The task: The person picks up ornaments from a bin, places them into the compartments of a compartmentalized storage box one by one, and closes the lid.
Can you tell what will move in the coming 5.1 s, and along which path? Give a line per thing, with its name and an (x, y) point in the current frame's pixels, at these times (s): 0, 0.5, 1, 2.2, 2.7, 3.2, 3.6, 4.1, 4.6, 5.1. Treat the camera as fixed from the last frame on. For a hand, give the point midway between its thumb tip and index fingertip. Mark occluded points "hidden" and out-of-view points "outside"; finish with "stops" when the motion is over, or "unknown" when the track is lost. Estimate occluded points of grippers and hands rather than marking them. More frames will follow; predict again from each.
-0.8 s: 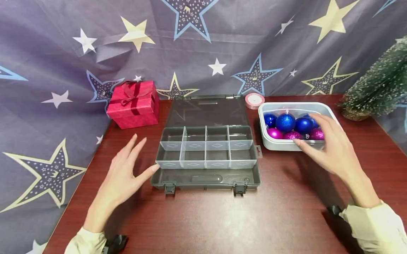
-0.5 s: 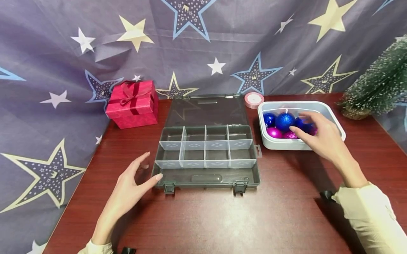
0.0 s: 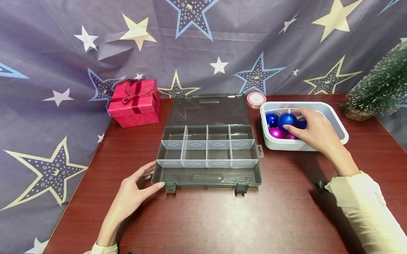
blue glitter ornament: (287, 123) (287, 122) (286, 121) (254, 123) (246, 126) (239, 134) stops
right hand: (283, 121) (281, 121) (282, 121) (252, 122) (243, 125) (250, 124) (276, 121) (303, 121) (301, 122) (300, 123)

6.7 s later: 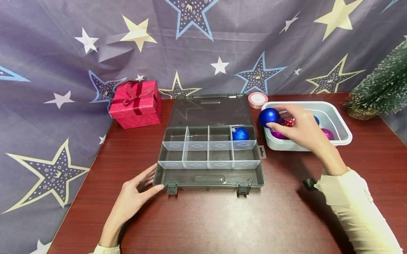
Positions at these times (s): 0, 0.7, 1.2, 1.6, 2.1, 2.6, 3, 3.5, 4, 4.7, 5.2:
matte blue ornament: (269, 118) (239, 122) (226, 125) (221, 136) stops
blue glitter ornament: (316, 121) (316, 121) (316, 121) (316, 121) (316, 121) (316, 121) (316, 121) (309, 123) (309, 123) (309, 121) (307, 119)
right hand: (266, 117) (236, 121) (222, 125) (221, 125) (247, 121) (285, 116) (302, 117) (304, 119) (303, 119) (303, 118) (300, 117)

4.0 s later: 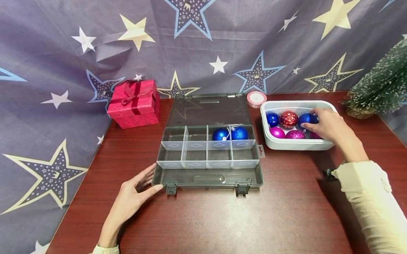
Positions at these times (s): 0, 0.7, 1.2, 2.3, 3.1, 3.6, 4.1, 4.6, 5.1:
blue glitter ornament: (308, 122) (308, 121) (306, 118) (270, 116) (238, 116) (218, 121) (206, 124) (198, 126) (198, 135)
right hand: (302, 119) (302, 118) (299, 116) (266, 114) (234, 115) (214, 120) (201, 123) (193, 125) (195, 125)

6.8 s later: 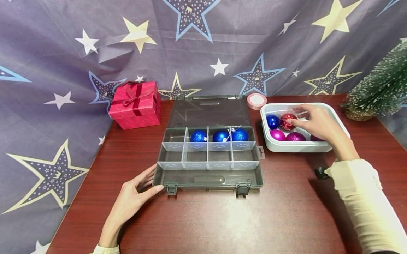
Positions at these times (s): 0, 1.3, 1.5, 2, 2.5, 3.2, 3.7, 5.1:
red patterned ornament: (288, 121) (290, 121) (292, 120) (293, 116) (286, 113) (256, 112) (238, 112) (196, 121)
right hand: (286, 116) (286, 119) (288, 118) (289, 114) (283, 111) (254, 112) (235, 112) (192, 120)

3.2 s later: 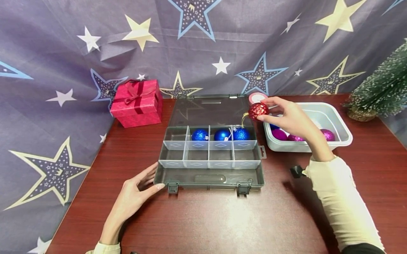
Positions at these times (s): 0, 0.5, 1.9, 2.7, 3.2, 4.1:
red patterned ornament: (258, 111) (240, 111) (198, 120) (181, 123) (178, 126) (177, 135)
right hand: (256, 111) (236, 111) (194, 118) (177, 122) (174, 124) (208, 117)

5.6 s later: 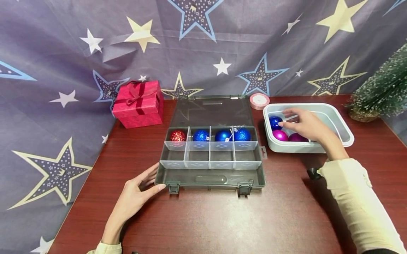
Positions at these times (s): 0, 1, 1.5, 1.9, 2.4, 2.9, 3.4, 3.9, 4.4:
glossy blue ornament: (276, 123) (276, 122) (280, 121) (282, 119) (279, 120) (270, 126) (258, 134) (252, 140) (245, 153)
right hand: (276, 119) (271, 121) (277, 119) (280, 118) (279, 120) (269, 125) (256, 133) (249, 140) (247, 143)

